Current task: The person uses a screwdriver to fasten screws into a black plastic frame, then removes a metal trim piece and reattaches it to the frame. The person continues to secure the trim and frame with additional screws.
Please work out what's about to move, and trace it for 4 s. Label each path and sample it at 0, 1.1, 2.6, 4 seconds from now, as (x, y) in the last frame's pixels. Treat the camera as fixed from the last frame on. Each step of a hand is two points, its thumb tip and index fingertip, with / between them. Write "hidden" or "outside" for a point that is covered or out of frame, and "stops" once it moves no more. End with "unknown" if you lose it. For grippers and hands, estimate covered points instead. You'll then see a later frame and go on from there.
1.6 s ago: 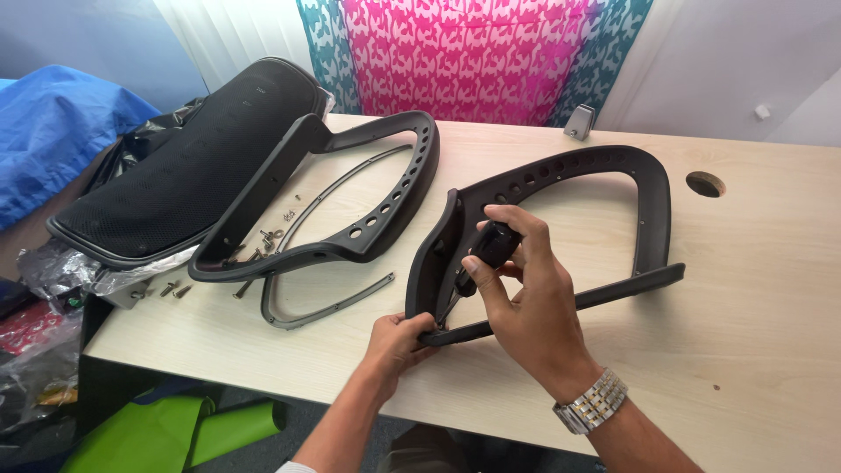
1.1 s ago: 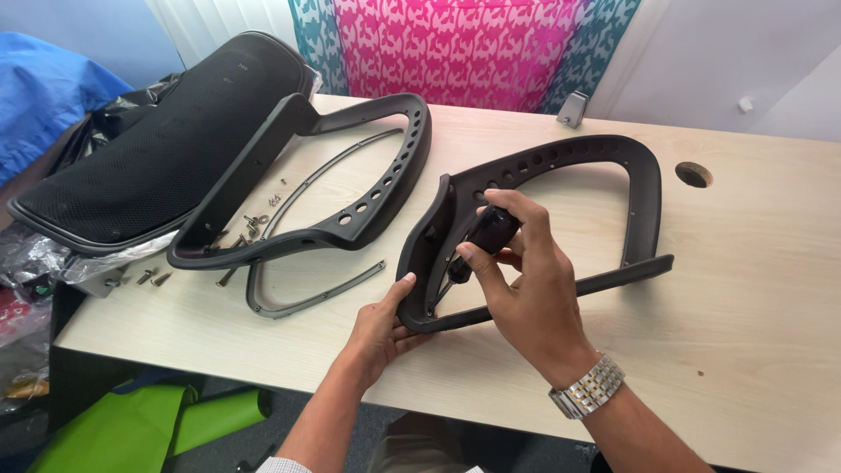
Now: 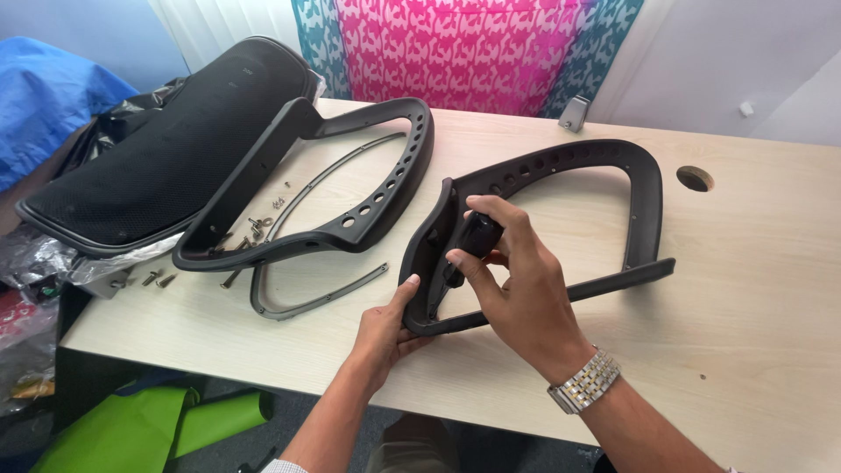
black-handled screwdriver: (467, 252) (405, 278) (414, 270) (433, 254)
left hand: (413, 280)/(427, 313) (419, 298)/(428, 309) (426, 313)/(433, 322) (411, 299)/(424, 312)
right hand: (453, 254)/(476, 200) (388, 300)/(380, 239) (395, 286)/(390, 238) (438, 246)/(430, 192)

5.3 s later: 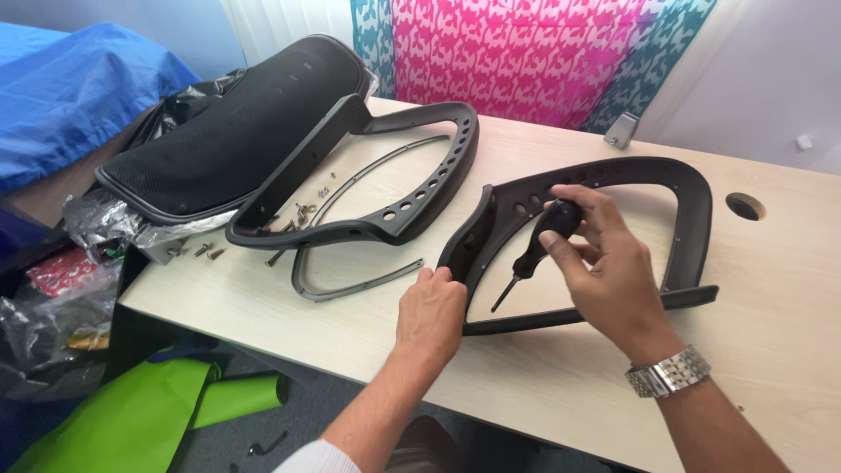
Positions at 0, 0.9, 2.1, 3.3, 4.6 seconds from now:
black-handled screwdriver: (539, 247) (536, 246) (590, 267) (544, 251) (468, 220)
left hand: (449, 303)/(455, 303) (462, 311)/(459, 319) (457, 319)/(459, 310) (474, 274)/(474, 272) (352, 184)/(352, 188)
right hand: (547, 237)/(557, 192) (533, 239)/(543, 193) (602, 259)/(628, 228) (541, 242)/(569, 203) (445, 219)/(457, 230)

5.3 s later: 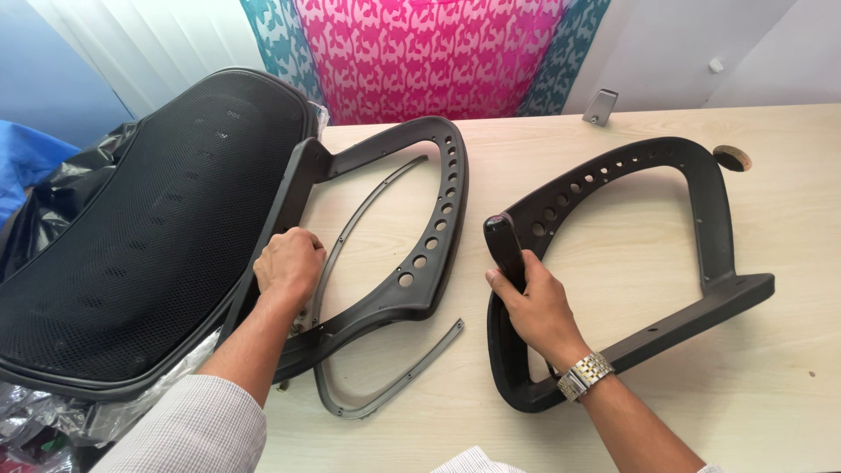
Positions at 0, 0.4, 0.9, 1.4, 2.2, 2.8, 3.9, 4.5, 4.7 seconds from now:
black-handled screwdriver: (511, 267) (510, 268) (559, 255) (597, 243) (621, 226) (585, 239) (585, 235) (605, 235) (600, 238)
left hand: (322, 250)/(320, 254) (317, 242)/(311, 248) (449, 233)/(430, 219) (521, 308)/(506, 309) (527, 315)/(544, 313) (525, 314)/(536, 314) (521, 315)/(532, 312) (525, 319)/(539, 316) (526, 318)/(540, 315)
right hand: (488, 272)/(502, 280) (487, 275)/(499, 282) (527, 252)/(537, 260) (569, 247)/(568, 253) (596, 246)/(606, 203) (558, 258)/(571, 214) (554, 258)/(575, 205) (573, 257)/(635, 171) (569, 260)/(623, 183)

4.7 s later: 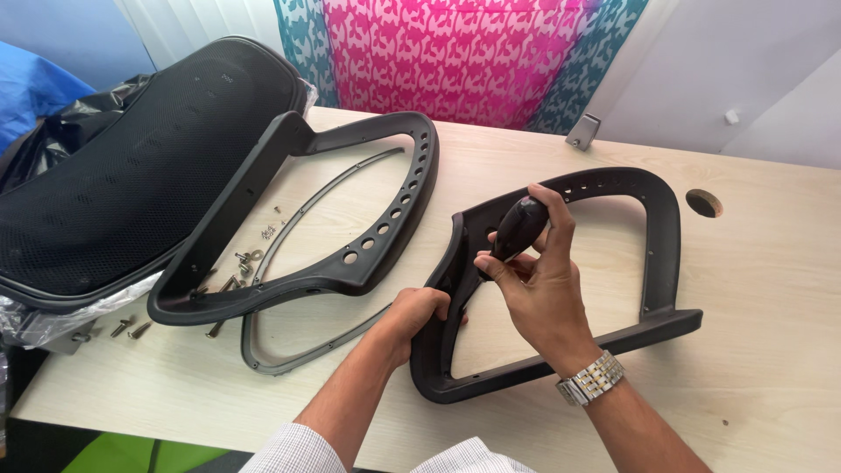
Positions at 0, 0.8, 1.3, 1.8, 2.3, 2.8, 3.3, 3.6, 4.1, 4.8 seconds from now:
black-handled screwdriver: (509, 242) (469, 247) (471, 247) (478, 248) (487, 244) (485, 244) (489, 248) (491, 240) (481, 246) (472, 251)
right hand: (480, 259)/(535, 190) (460, 255)/(465, 198) (469, 237)/(461, 195) (486, 225)/(471, 196) (499, 207)/(487, 180) (491, 208)/(486, 180) (486, 221)/(488, 188) (507, 208)/(492, 180) (479, 214)/(476, 185) (468, 237)/(459, 210)

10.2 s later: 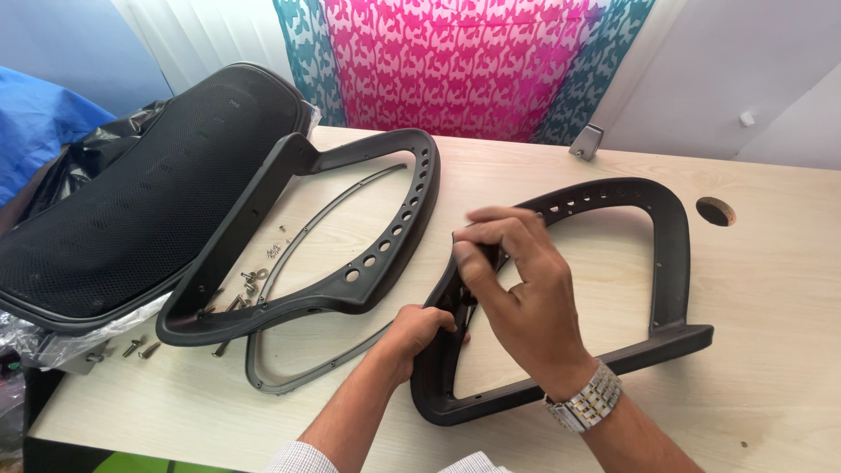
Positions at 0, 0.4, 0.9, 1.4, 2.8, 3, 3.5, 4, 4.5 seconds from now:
black-handled screwdriver: (472, 272) (474, 268) (468, 270) (466, 267) (478, 263) (483, 267) (492, 266) (502, 260) (503, 260)
left hand: (452, 326)/(462, 328) (451, 327)/(462, 329) (452, 327)/(462, 329) (453, 326)/(461, 328) (444, 331)/(462, 331) (444, 332)/(462, 332) (445, 333)/(463, 333) (452, 329)/(446, 322) (456, 328)/(443, 303)
right hand: (463, 247)/(464, 233) (466, 252)/(469, 222) (473, 249)/(458, 238) (451, 257)/(458, 230) (483, 242)/(487, 210) (492, 243)/(488, 220) (497, 241)/(501, 208) (510, 246)/(513, 203) (508, 249)/(510, 207)

